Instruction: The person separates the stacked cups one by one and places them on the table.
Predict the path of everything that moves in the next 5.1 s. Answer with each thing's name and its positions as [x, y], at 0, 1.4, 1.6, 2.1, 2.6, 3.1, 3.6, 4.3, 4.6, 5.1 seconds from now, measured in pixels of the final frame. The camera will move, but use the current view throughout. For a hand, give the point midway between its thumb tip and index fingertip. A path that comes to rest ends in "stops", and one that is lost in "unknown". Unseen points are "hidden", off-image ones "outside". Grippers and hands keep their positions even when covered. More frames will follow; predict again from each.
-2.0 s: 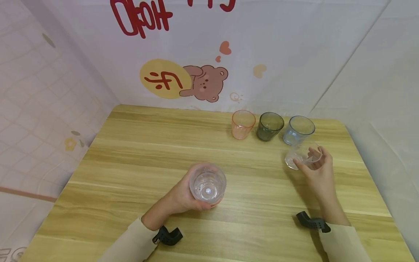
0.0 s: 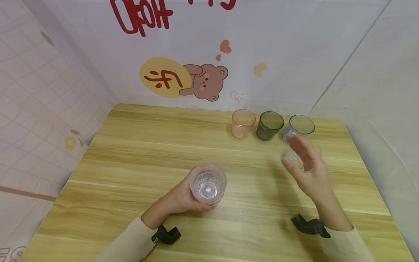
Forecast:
right hand: [291, 149] [262, 158] [257, 160] [247, 164] [238, 168] [229, 173] [222, 178] [213, 184] [211, 183] [209, 184]

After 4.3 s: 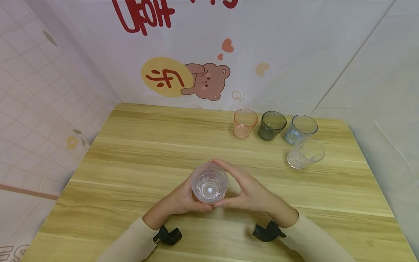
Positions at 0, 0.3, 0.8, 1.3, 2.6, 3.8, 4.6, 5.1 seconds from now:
clear plastic cup: [209, 184] [209, 184] [210, 184] [210, 183] [217, 173] [243, 164] [255, 159] [261, 155]
right hand: [215, 184] [213, 183] [211, 184] [212, 184] [219, 175] [245, 164] [258, 158] [264, 155]

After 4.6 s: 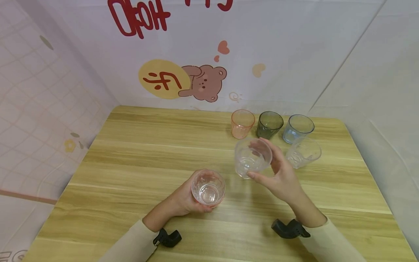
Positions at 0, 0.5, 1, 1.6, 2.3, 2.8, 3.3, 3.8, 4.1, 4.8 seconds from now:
clear plastic cup: [252, 159] [258, 155] [261, 153] [266, 150] [269, 149] stops
right hand: [255, 157] [261, 155] [264, 152] [268, 148] [273, 146] [274, 145] [276, 146] [279, 145] [279, 144] [281, 143]

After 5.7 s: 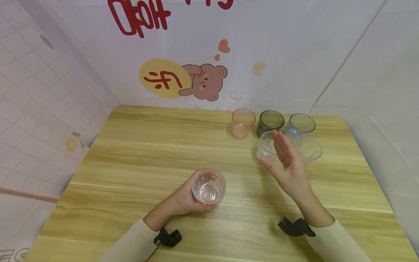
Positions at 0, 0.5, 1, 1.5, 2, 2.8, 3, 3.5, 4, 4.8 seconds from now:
right hand: [271, 147] [264, 153] [257, 157] [248, 163] [238, 170] [225, 180] [222, 182] [214, 188] [211, 187] [209, 187]

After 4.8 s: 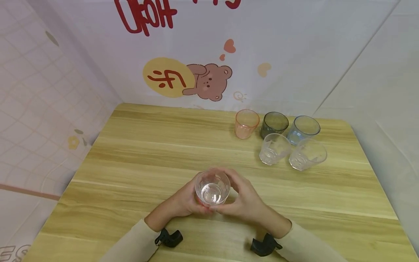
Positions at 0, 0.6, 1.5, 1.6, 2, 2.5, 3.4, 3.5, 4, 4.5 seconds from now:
clear glass cup: [212, 188] [217, 176] [232, 163] [234, 162] [239, 156] [241, 151] [243, 149] stops
right hand: [212, 189] [218, 178] [235, 162] [237, 160] [242, 153] [243, 148] [244, 143] [244, 143] [247, 142] unknown

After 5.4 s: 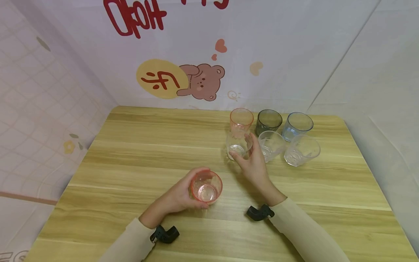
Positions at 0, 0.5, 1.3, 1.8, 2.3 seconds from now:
pink translucent cup: [206, 188] [204, 173] [205, 151] [207, 146] [209, 145]
left hand: [210, 188] [206, 173] [208, 149] [209, 142] [210, 140]

